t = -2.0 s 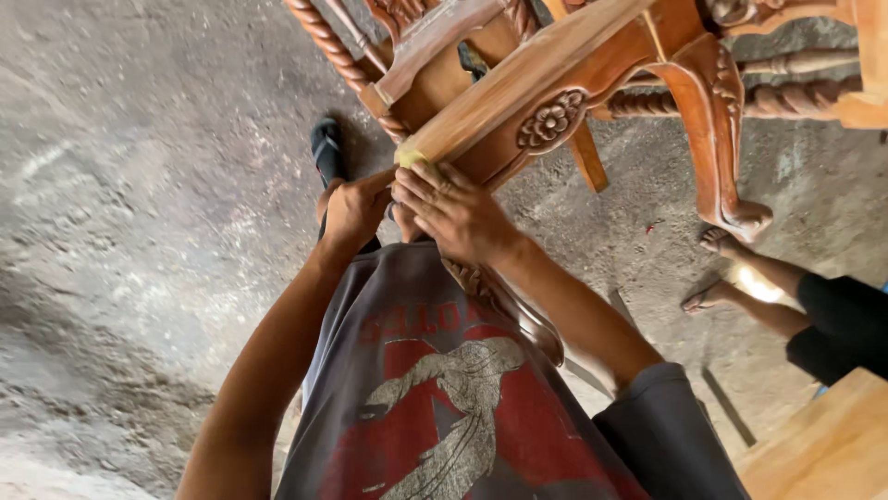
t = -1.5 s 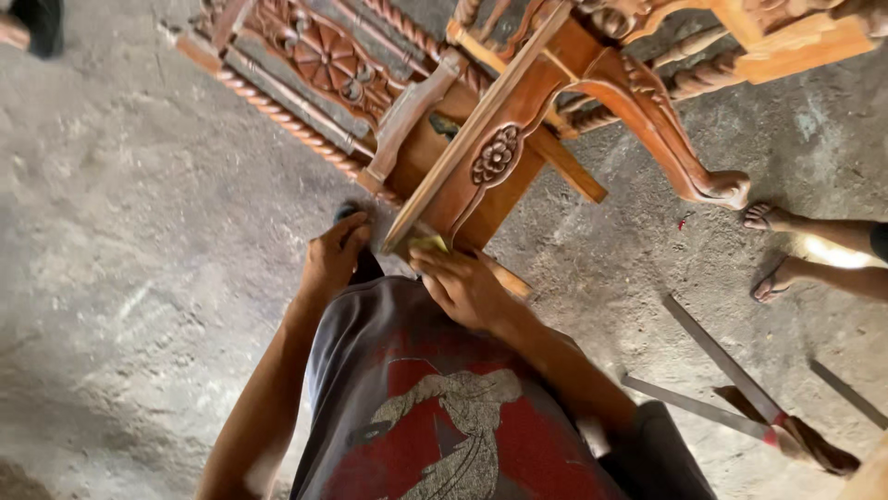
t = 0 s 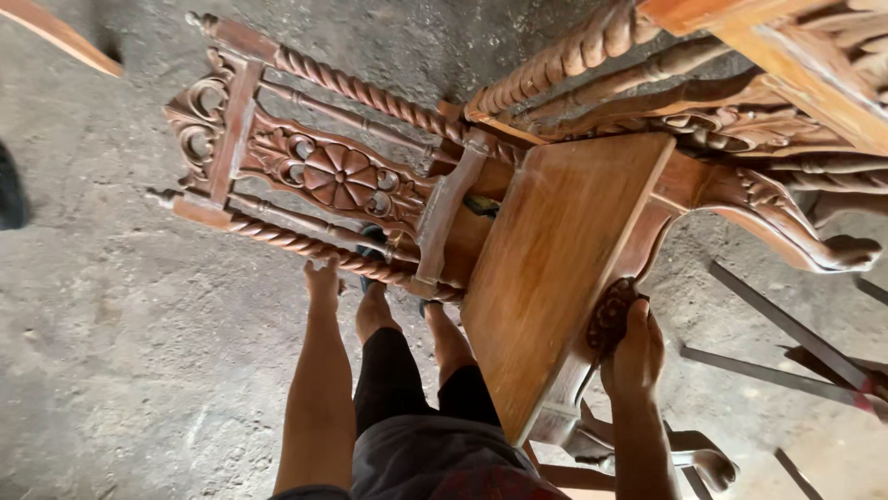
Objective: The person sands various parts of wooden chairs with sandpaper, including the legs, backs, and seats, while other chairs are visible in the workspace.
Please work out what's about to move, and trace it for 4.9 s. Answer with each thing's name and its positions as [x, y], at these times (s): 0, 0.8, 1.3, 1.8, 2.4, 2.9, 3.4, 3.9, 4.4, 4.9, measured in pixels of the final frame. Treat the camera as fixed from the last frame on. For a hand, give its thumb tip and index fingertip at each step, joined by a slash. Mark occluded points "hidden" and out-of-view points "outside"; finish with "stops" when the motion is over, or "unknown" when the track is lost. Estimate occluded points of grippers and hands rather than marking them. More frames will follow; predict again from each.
reddish-brown carved chair with flower motif: [506, 257] [502, 277] [468, 267] [475, 254] [475, 254] [475, 254] [475, 254] [459, 283] [463, 271] [473, 274]
folded piece of sandpaper: hidden hidden [646, 365] [567, 425] [497, 452] [490, 457] [546, 424] [594, 202] [600, 161] [627, 144]
left hand: [337, 248]/[313, 252] [325, 260]/[311, 256] [343, 296]/[333, 276] [528, 427]/[536, 405] [465, 435]/[462, 432] [452, 423]/[451, 423] [491, 354]/[491, 350] [548, 145]/[542, 119] [555, 128]/[551, 99] [559, 126]/[552, 98]
right hand: [639, 302]/[617, 288] [623, 339]/[611, 322] [675, 380]/[667, 350] [608, 433]/[587, 399] [525, 476]/[508, 440] outside/[486, 453] [558, 438]/[530, 406] [560, 209]/[588, 179] [562, 179]/[588, 151] [578, 174]/[590, 143]

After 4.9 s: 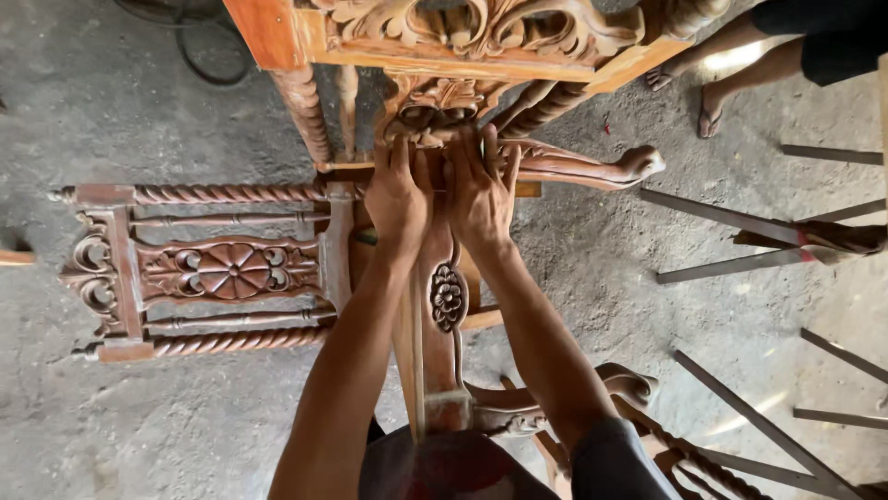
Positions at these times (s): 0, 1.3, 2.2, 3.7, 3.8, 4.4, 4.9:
reddish-brown carved chair with flower motif: [413, 294] [419, 288] [409, 271] [381, 289] [375, 293] [383, 300] [380, 300]
folded piece of sandpaper: [479, 143] hidden [501, 253] [441, 180] [440, 182] [440, 188] [447, 176]
left hand: [418, 152]/[403, 133] [412, 144]/[401, 126] [478, 255]/[475, 250] [421, 199]/[410, 208] stops
right hand: [452, 182]/[452, 153] [485, 162]/[491, 123] [498, 255]/[496, 229] [453, 192]/[437, 179] [452, 184]/[439, 179] [457, 193]/[444, 184] [479, 175]/[467, 178]

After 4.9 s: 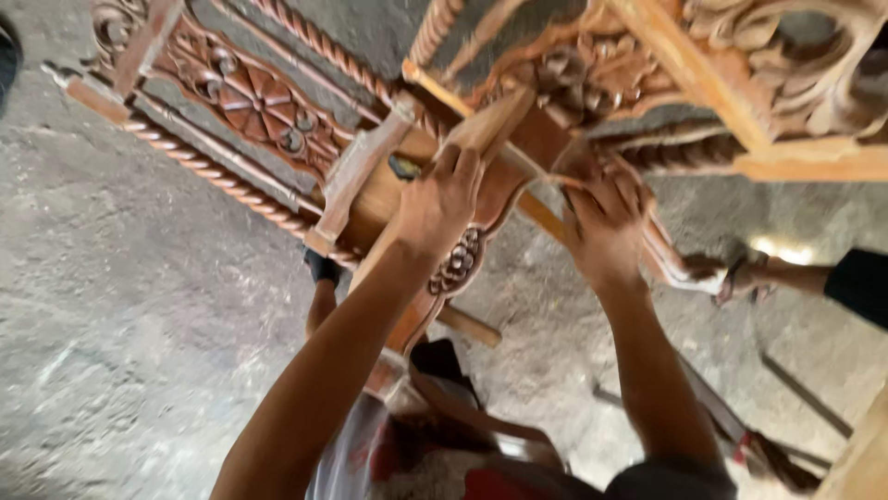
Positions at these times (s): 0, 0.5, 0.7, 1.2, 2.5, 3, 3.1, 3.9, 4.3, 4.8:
reddish-brown carved chair with flower motif: [388, 236] [388, 237] [389, 237] [393, 241] [393, 237] [386, 235] [382, 240] [398, 251] [409, 251] [401, 259]
folded piece of sandpaper: [526, 158] [540, 150] [548, 161] [526, 145] [529, 160] [569, 110] [535, 142] hidden hidden hidden
left hand: [483, 163]/[470, 164] [482, 163]/[468, 164] [482, 164]/[468, 164] [478, 168]/[466, 169] [473, 184]/[464, 174] [461, 169]/[457, 175] [463, 166]/[456, 172] [498, 139]/[479, 123] [498, 145]/[477, 131] [492, 143]/[473, 127]
right hand: [561, 177]/[549, 171] [527, 149]/[546, 150] [527, 155]/[551, 154] [520, 151]/[543, 153] [493, 187]/[503, 160] [540, 142]/[552, 112] [501, 159]/[504, 139] [461, 228]/[490, 200] [475, 213]/[514, 188] [477, 211]/[506, 183]

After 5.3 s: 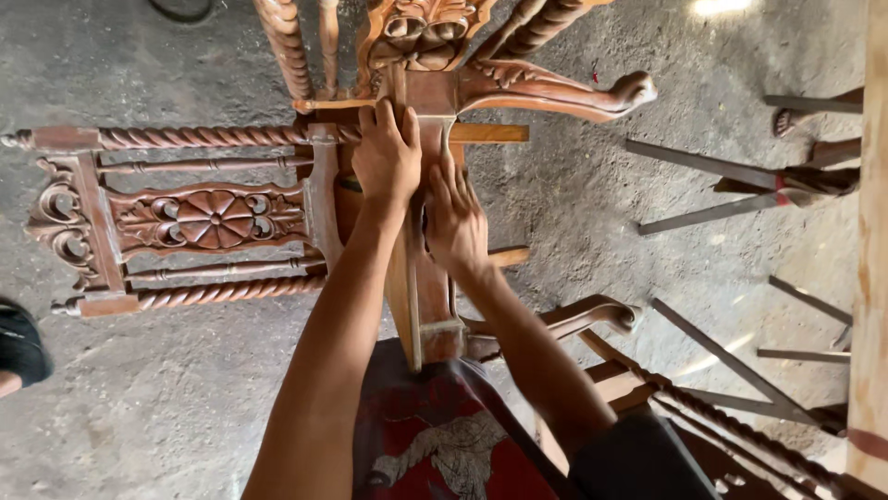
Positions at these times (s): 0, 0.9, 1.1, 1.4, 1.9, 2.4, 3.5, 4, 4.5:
reddish-brown carved chair with flower motif: [402, 243] [397, 225] [397, 225] [397, 225] [359, 186] [358, 181] [361, 173] hidden hidden
folded piece of sandpaper: hidden [465, 317] [473, 347] hidden hidden hidden [450, 289] [412, 266] [423, 291]
left hand: [412, 110]/[391, 109] [417, 318]/[417, 269] [450, 339]/[441, 325] [408, 259]/[397, 250] [378, 124]/[326, 60] [373, 113]/[324, 55] [375, 101]/[352, 92] unknown
right hand: [433, 192]/[438, 159] [480, 322]/[466, 316] [484, 367]/[469, 342] [463, 339]/[460, 306] [397, 314]/[402, 281] [405, 267]/[415, 240] [432, 327]/[430, 298] [411, 306]/[424, 274] [406, 308]/[407, 283]

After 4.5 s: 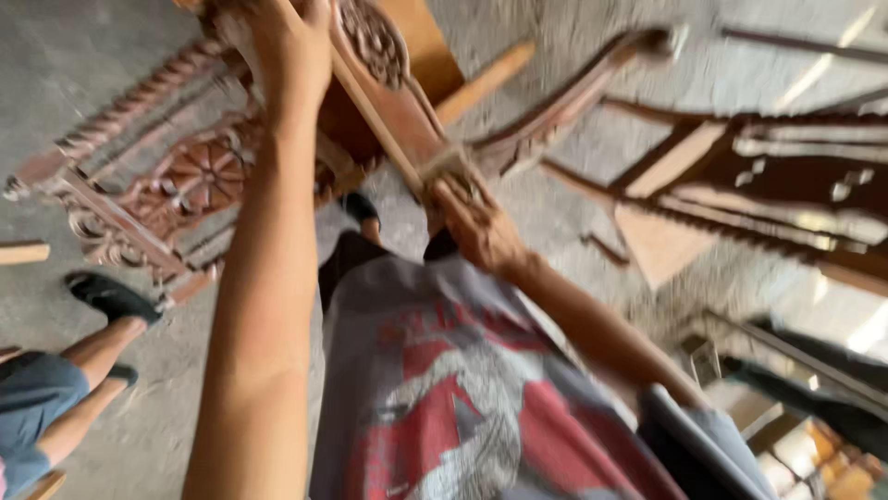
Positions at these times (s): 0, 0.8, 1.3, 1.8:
reddish-brown carved chair with flower motif: hidden [369, 118] [343, 63] [359, 65]
folded piece of sandpaper: [451, 181] [552, 105] [608, 62] [618, 91]
right hand: [440, 206]/[432, 177] [561, 172]/[561, 140] [587, 108]/[581, 85] [605, 134]/[603, 100]

